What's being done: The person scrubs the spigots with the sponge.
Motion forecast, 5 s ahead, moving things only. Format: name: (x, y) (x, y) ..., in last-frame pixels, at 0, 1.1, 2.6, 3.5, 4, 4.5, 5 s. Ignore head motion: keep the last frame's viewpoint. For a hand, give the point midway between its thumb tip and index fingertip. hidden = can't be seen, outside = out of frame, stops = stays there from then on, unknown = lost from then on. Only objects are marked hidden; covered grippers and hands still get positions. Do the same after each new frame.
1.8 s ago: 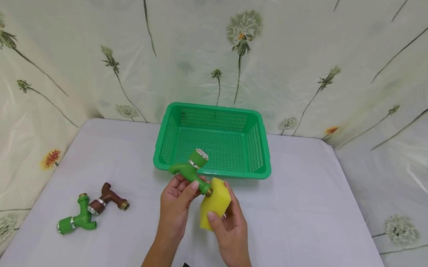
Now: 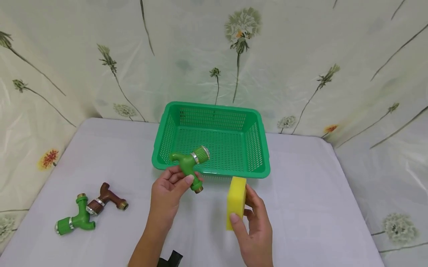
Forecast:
green spigot: (188, 164) (188, 145) (192, 151) (182, 151) stops
brown spigot: (107, 197) (107, 197) (107, 197) (107, 197) (107, 197) (110, 195) (136, 191)
yellow sponge: (236, 202) (243, 213) (243, 213) (240, 215) (239, 217) (240, 219) (235, 216)
left hand: (200, 172) (193, 146) (198, 153) (142, 187) (120, 203) (116, 199) (148, 190)
right hand: (246, 197) (253, 209) (252, 207) (248, 209) (248, 211) (249, 212) (243, 210)

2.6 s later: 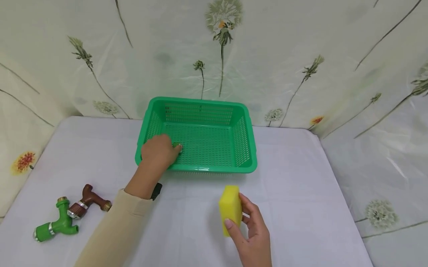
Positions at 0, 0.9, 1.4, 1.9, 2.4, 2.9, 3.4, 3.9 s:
green spigot: (178, 148) (166, 149) stops
brown spigot: (89, 200) (89, 200) (89, 200) (90, 198) (116, 192) (166, 191) (174, 207) (174, 213)
yellow sponge: (230, 209) (227, 212) (226, 213) (228, 215) (221, 212) (183, 209) (201, 198) (194, 203)
left hand: (185, 150) (125, 187) (104, 204) (99, 201) (132, 190) (186, 200) (189, 208) (194, 215)
right hand: (239, 203) (235, 205) (235, 207) (236, 208) (230, 206) (194, 210) (208, 200) (202, 203)

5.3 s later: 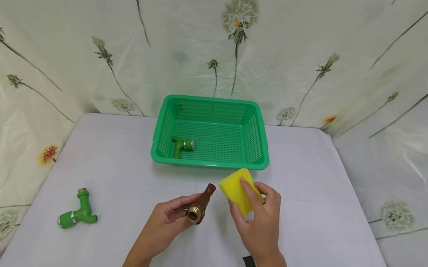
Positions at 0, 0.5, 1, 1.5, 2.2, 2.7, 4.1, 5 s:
brown spigot: (201, 204) (202, 208) (202, 210) (201, 204) (206, 208) (201, 206) (208, 211) (209, 208)
yellow sponge: (240, 191) (232, 194) (223, 207) (236, 194) (234, 192) (222, 207) (225, 198) (244, 186)
right hand: (242, 189) (237, 194) (231, 208) (240, 197) (238, 197) (227, 211) (232, 199) (245, 188)

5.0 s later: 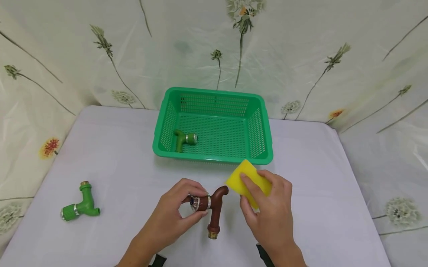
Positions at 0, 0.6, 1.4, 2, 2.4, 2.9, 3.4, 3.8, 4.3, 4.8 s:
brown spigot: (213, 204) (213, 203) (211, 198) (204, 193) stops
yellow sponge: (248, 182) (249, 180) (244, 191) (223, 200) (229, 204) (227, 203) (233, 199) (224, 199) (228, 198) (223, 201)
left hand: (215, 203) (217, 200) (209, 192) (206, 189) (201, 186) (205, 187) (199, 184) stops
right hand: (249, 184) (251, 182) (249, 193) (232, 203) (237, 204) (237, 203) (241, 200) (232, 202) (238, 202) (232, 204)

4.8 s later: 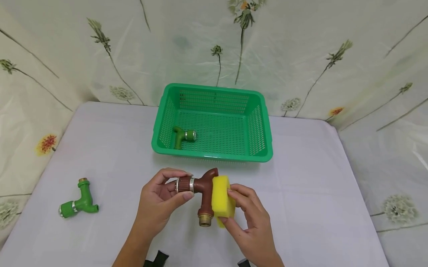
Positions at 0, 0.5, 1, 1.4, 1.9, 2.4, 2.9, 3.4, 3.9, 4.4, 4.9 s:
brown spigot: (203, 188) (203, 188) (203, 188) (204, 193) (201, 190) (204, 195) (200, 188) (207, 190) (198, 181) (195, 181) (189, 179)
yellow sponge: (223, 199) (221, 200) (228, 202) (222, 199) (227, 204) (222, 195) (220, 201) (223, 195) (212, 199) (218, 185) (209, 201)
left hand: (198, 184) (198, 183) (198, 182) (200, 186) (197, 183) (202, 189) (198, 183) (212, 190) (207, 185) (210, 182) (205, 180)
right hand: (231, 202) (230, 205) (238, 205) (234, 203) (238, 204) (233, 199) (232, 202) (234, 194) (222, 200) (230, 187) (220, 201)

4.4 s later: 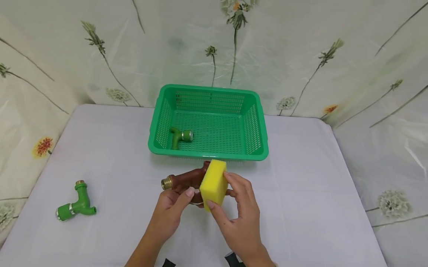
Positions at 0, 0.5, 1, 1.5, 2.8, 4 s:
brown spigot: (191, 180) (186, 178) (191, 179) (184, 176) (185, 186) (195, 197)
yellow sponge: (214, 184) (206, 200) (217, 184) (205, 202) (206, 196) (220, 191)
left hand: (206, 181) (201, 179) (205, 182) (197, 178) (202, 188) (211, 195)
right hand: (226, 186) (217, 200) (227, 180) (213, 197) (216, 193) (226, 188)

